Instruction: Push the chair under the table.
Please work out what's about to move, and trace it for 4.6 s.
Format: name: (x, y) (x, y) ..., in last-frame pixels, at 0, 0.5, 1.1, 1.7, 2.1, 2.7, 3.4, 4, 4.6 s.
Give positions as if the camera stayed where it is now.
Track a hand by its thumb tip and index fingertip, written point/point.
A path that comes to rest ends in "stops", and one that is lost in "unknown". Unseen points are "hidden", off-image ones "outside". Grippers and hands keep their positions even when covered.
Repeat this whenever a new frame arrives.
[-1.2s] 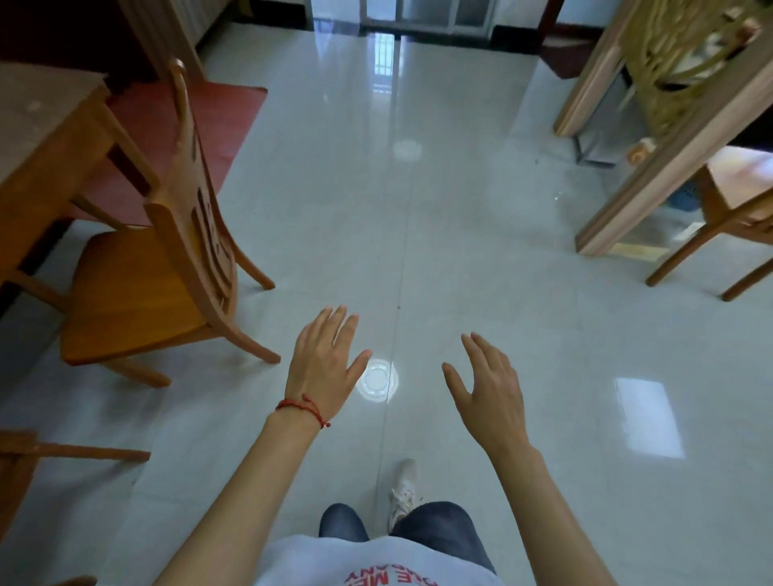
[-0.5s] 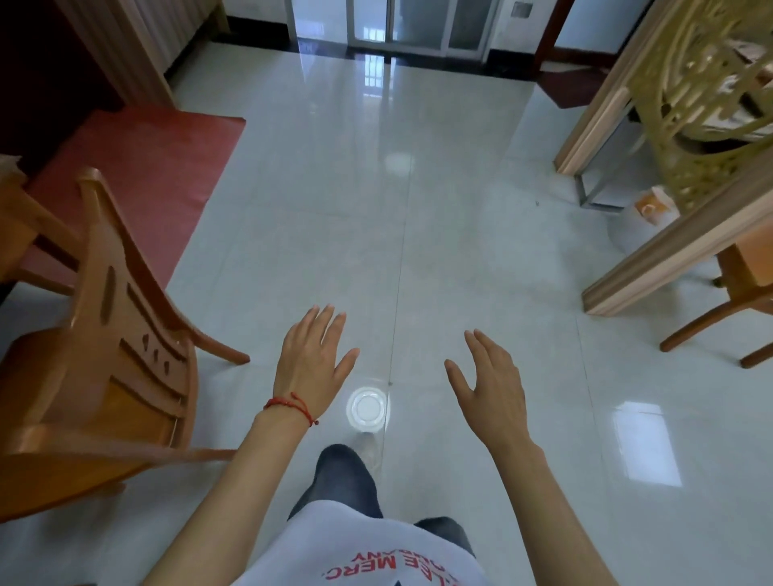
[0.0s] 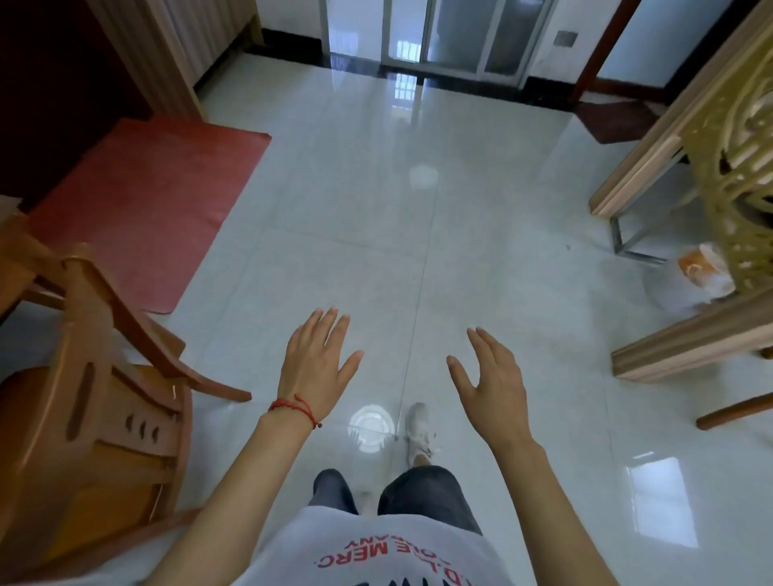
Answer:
wooden chair with slatted back: (94, 429) (94, 429) (94, 429) (94, 429) (98, 446) (106, 443) (91, 446) (43, 468) (3, 471)
left hand: (357, 350)/(340, 326) (320, 284)/(294, 283) (237, 360)/(221, 395) (136, 416)/(99, 451) (50, 440)/(57, 456) (0, 469)/(42, 471) outside outside outside
right hand: (451, 359)/(469, 331) (385, 244)/(385, 218) (268, 297)/(247, 279) (166, 337)/(134, 317) (89, 326)/(91, 336) (44, 328)/(66, 334) outside/(24, 357) outside outside

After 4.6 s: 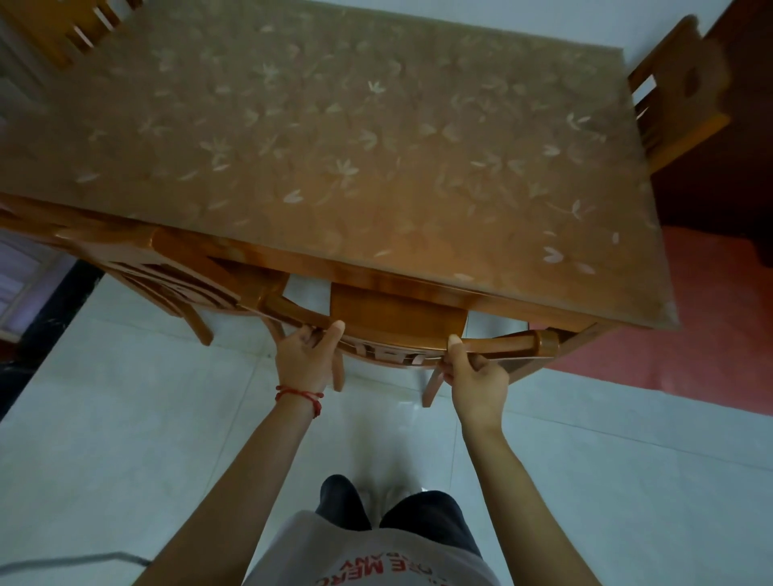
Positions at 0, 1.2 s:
wooden chair with slatted back: (396, 331) (393, 314)
left hand: (340, 318)/(339, 333) (344, 277)/(343, 293)
right hand: (455, 336)/(442, 354) (450, 295)/(437, 313)

